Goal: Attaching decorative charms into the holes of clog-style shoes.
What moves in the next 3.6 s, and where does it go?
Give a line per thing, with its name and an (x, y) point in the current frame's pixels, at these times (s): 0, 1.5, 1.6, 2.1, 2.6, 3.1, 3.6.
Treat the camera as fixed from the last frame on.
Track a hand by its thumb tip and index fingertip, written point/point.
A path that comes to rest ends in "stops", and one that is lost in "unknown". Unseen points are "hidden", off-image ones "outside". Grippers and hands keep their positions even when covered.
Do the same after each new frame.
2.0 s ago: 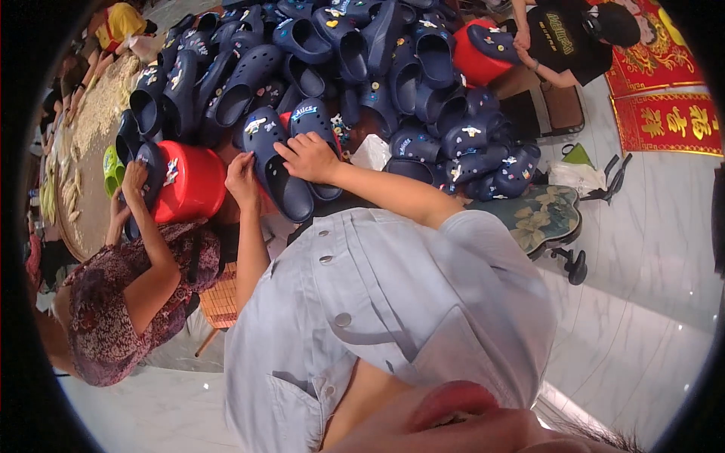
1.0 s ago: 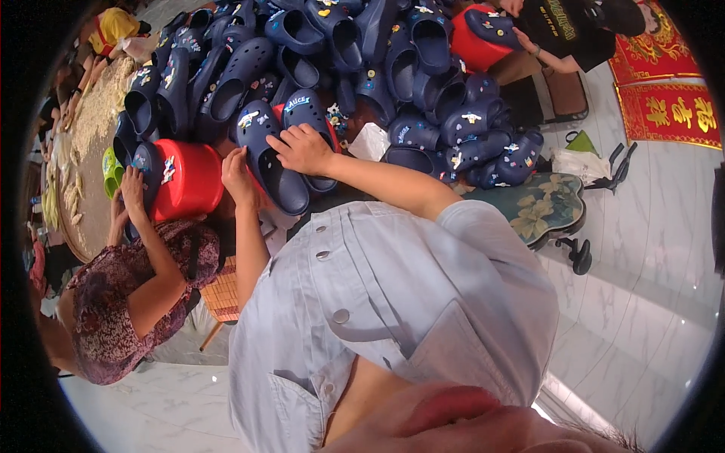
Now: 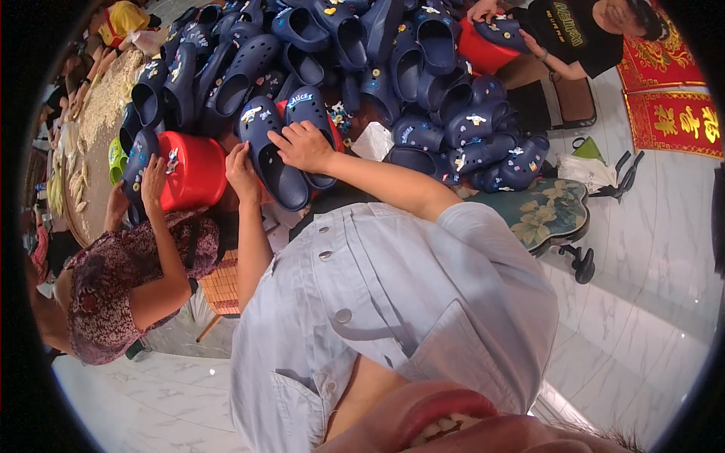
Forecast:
left hand: (247, 154)/(249, 143) (252, 152)/(252, 139) (253, 152)/(252, 141) (256, 141)/(255, 138) (257, 141)/(254, 138) (253, 148)/(247, 151) (257, 148)/(241, 147)

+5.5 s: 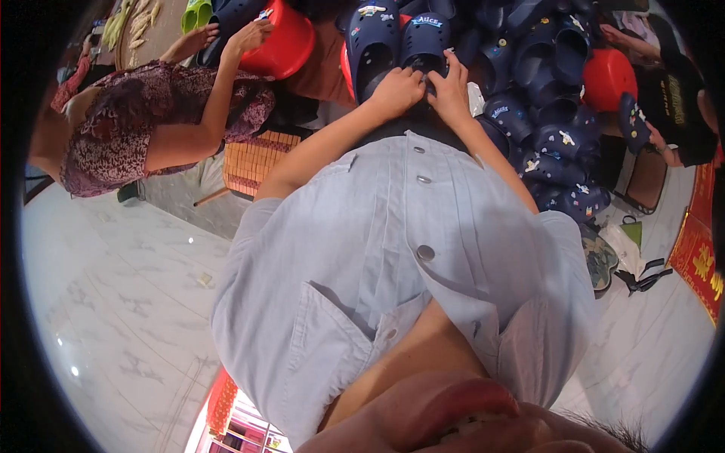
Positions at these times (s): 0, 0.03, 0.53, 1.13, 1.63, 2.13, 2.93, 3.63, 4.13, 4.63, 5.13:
small blue flower charm: (449, 52) (449, 51) (450, 50) (451, 54) (442, 41) (441, 40) (444, 39) (406, 62) (432, 44) hidden hidden
left hand: (405, 101)/(419, 87) (406, 100)/(419, 86) (412, 93)/(416, 85) (411, 57)/(410, 49) (409, 58)/(410, 52) (410, 59)/(412, 54) (414, 59)/(413, 53) (404, 65)/(403, 64) (399, 68)/(393, 66) (414, 83)/(416, 65) (415, 83)/(415, 67)
right hand: (431, 94)/(430, 77) (431, 94)/(430, 77) (430, 91)/(433, 79) (457, 59)/(458, 56) (444, 40)/(446, 41) (442, 39)/(448, 39) (445, 39)/(450, 40) (414, 69)/(406, 61) (438, 49)/(439, 44) (420, 38)/(416, 34) (424, 41)/(414, 39)

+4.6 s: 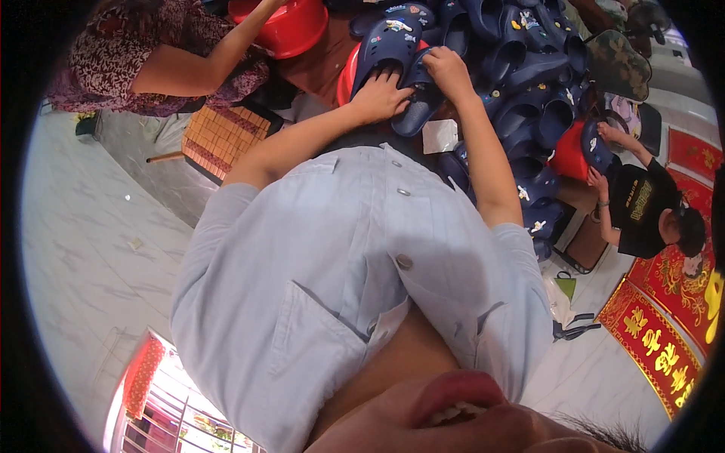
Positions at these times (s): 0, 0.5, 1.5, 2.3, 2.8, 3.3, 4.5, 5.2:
left hand: (407, 105)/(415, 89) (408, 105)/(413, 90) (408, 106)/(413, 89) (406, 106)/(410, 89) (407, 105)/(409, 90) (396, 101)/(409, 90) (366, 96)/(379, 86) (379, 70)/(373, 34)
right hand: (429, 66)/(427, 61) (431, 69)/(423, 65) (422, 71)/(421, 66) (425, 87)/(421, 71) (428, 76)/(422, 68) (429, 119)/(427, 104) (411, 115)/(406, 106) (433, 108)/(435, 104)

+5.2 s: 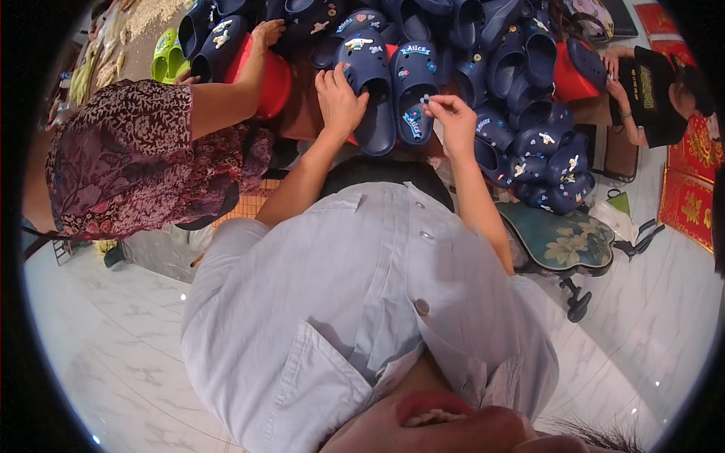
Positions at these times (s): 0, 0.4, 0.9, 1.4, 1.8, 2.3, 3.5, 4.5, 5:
small blue and white charm: (426, 100) (419, 72) (385, 61) stops
small bright blue charm: hidden hidden hidden hidden hidden hidden (382, 106) (349, 75) (352, 78)
left hand: (365, 93)/(341, 64) (362, 93)/(342, 66) (364, 94)/(339, 75) (368, 94)/(343, 73) (371, 93)/(345, 73) (368, 91)/(342, 73) (383, 114)/(380, 104) (349, 83)/(344, 76) (350, 87)/(350, 78)
right hand: (431, 105)/(431, 100) (422, 77)/(423, 71) (394, 66)/(392, 62) (396, 71)/(393, 66) (396, 74)/(391, 69) (405, 70)/(399, 62) (390, 111)/(393, 106) (391, 114)/(388, 97) (389, 114)/(387, 98)

